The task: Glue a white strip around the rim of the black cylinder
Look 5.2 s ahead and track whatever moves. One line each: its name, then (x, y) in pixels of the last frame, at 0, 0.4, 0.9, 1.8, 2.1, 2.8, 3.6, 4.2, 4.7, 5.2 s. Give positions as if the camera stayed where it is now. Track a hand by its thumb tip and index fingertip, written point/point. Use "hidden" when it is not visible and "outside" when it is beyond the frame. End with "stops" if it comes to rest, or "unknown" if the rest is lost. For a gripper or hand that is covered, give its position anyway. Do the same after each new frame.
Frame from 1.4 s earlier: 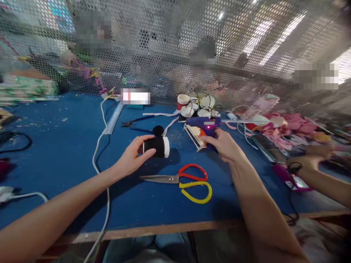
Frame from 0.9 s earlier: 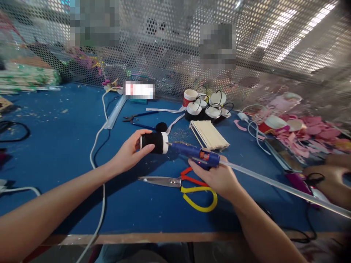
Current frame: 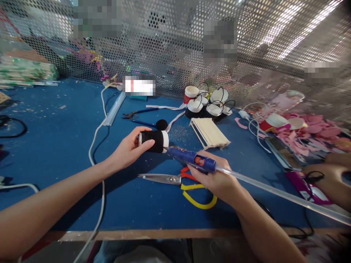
blue hot glue gun: (195, 160) (196, 159) (202, 154) (202, 156) (199, 159) (203, 158) (205, 151) (201, 158) (202, 158) (204, 156)
left hand: (153, 142)/(152, 132) (153, 144)/(153, 133) (155, 154)/(157, 137) (155, 150)/(155, 135) (155, 144)/(153, 133) (155, 149)/(154, 134) (155, 155)/(158, 140) (155, 148)/(152, 134) (155, 144)/(152, 133) (156, 150)/(154, 136)
right hand: (192, 166)/(192, 165) (192, 166)/(194, 166) (193, 160)/(196, 160) (194, 163)/(197, 163) (193, 167)/(195, 167) (196, 165)/(197, 164) (197, 158)/(198, 161) (194, 165)/(196, 165) (195, 166)/(196, 164) (195, 164)/(196, 161)

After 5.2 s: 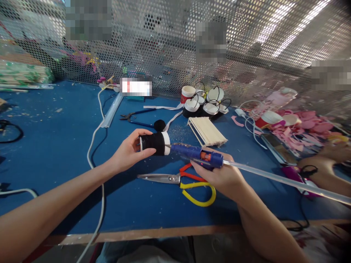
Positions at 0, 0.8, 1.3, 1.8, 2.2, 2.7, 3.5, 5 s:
black cylindrical cup with white rim: (155, 144) (160, 150) (153, 141) (154, 144) (159, 150) (165, 157) (161, 160) (159, 152)
blue hot glue gun: (201, 155) (201, 148) (215, 120) (212, 126) (213, 130) stops
left hand: (155, 151)/(152, 136) (155, 160)/(159, 146) (153, 146)/(149, 133) (154, 150)/(150, 136) (158, 157)/(154, 142) (159, 164)/(156, 159) (158, 149)/(156, 150) (161, 162)/(159, 132)
right hand: (193, 163)/(194, 160) (193, 154)/(197, 160) (213, 124)/(212, 133) (212, 127)/(217, 126) (173, 151)/(171, 153) (174, 149)/(177, 158) (170, 154)/(170, 161) (175, 155)/(176, 161)

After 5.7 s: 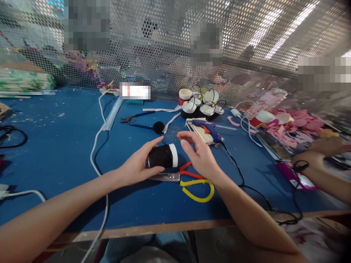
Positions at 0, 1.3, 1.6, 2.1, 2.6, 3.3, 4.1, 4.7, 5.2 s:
black cylindrical cup with white rim: (162, 156) (161, 153) (158, 150) (157, 149) (157, 150) (159, 151) (161, 152) (161, 154) (159, 149)
blue hot glue gun: (208, 129) (212, 119) (206, 135) (197, 153) (195, 158) (199, 152) stops
left hand: (163, 168)/(163, 138) (161, 161)/(161, 144) (157, 159)/(161, 143) (157, 157)/(158, 141) (157, 157)/(158, 141) (157, 160)/(162, 146) (155, 160)/(163, 151) (156, 161)/(164, 152) (158, 158)/(160, 142)
right hand: (182, 143)/(177, 137) (211, 131)/(218, 123) (198, 144)/(200, 146) (193, 160)/(191, 161) (192, 164)/(191, 164) (195, 159)/(192, 159) (204, 158)/(195, 160) (204, 158)/(193, 161) unknown

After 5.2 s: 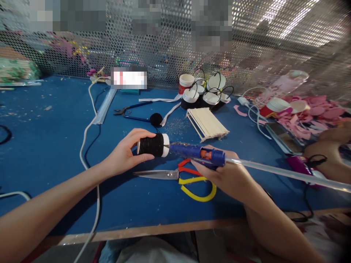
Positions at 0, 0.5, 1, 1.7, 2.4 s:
black cylindrical cup with white rim: (154, 145) (154, 146) (157, 150) (148, 139) (162, 159)
blue hot glue gun: (202, 149) (202, 151) (199, 144) (208, 115) (213, 122)
left hand: (153, 155)/(156, 137) (153, 156)/(155, 137) (154, 160)/(161, 145) (149, 144)/(147, 128) (156, 170)/(162, 153)

